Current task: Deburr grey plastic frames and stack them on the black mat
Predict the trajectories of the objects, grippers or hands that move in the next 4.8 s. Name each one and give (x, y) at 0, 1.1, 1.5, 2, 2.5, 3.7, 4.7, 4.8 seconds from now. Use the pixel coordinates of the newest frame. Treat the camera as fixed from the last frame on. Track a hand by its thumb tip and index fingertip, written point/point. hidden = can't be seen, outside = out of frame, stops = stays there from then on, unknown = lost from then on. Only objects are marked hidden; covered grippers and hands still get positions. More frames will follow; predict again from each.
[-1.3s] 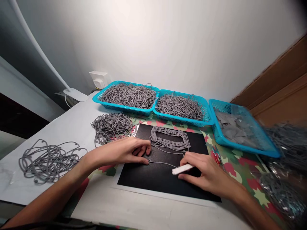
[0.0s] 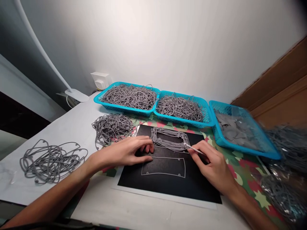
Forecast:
white deburring tool: (194, 149) (184, 157) (193, 148) (191, 137) (190, 144) (195, 154) (188, 159) (188, 160)
thin grey plastic frame: (164, 167) (164, 166) (170, 151) (170, 139) hidden hidden hidden hidden
thin grey plastic frame: hidden hidden hidden hidden hidden (153, 149) (169, 173) (169, 173)
left hand: (153, 158)/(151, 154) (151, 155)/(146, 156) (154, 138)/(155, 139) (155, 129)/(155, 127) (126, 127)/(121, 122) (171, 136)/(170, 141) (159, 181)/(157, 172) (156, 180)/(155, 172)
right hand: (191, 151)/(191, 154) (186, 156)/(186, 161) (191, 146)/(190, 147) (191, 137)/(187, 136) (192, 145)/(187, 143) (190, 152)/(187, 152) (193, 158)/(185, 159) (193, 158)/(186, 160)

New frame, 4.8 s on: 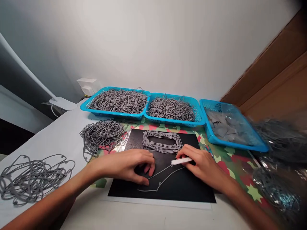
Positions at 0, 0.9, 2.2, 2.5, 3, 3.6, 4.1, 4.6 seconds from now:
white deburring tool: (181, 161) (189, 176) (201, 158) (188, 156) (184, 150) (178, 154) (178, 150) (176, 146)
thin grey plastic frame: (162, 177) (158, 178) (166, 155) (162, 146) (161, 145) (159, 142) hidden hidden
left hand: (149, 186)/(147, 178) (148, 188)/(151, 171) (150, 149)/(146, 157) (147, 135)/(144, 140) (147, 136)/(145, 140) (146, 130)/(145, 133) (150, 134)/(150, 134) (161, 151)/(161, 139)
right hand: (186, 159)/(179, 162) (179, 162)/(178, 163) (189, 144)/(186, 144) (179, 145)/(177, 145) (178, 140)/(177, 141) (172, 145)/(174, 144) (172, 143)/(178, 146) (174, 144)/(171, 135)

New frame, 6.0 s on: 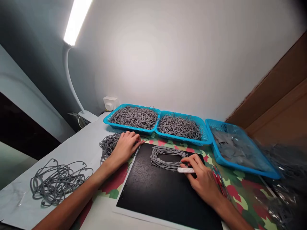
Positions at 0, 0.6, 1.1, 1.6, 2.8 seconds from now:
white deburring tool: (186, 170) (186, 170) (187, 170) (201, 202) (184, 206)
thin grey plastic frame: hidden hidden (128, 140) hidden (168, 204)
left hand: (143, 140)/(139, 142) (141, 135)/(139, 138) (128, 118)/(134, 121) (179, 208)/(176, 210) (161, 175)/(158, 176)
right hand: (184, 165)/(181, 164) (184, 165)/(181, 164) (184, 164)/(181, 164) (191, 176)/(185, 176) (179, 195)/(184, 200)

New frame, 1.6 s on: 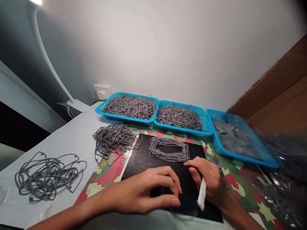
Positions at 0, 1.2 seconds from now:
white deburring tool: (202, 194) (184, 197)
left hand: (181, 204)/(177, 205) (160, 168)/(156, 168)
right hand: (191, 168)/(186, 168) (178, 186)/(183, 191)

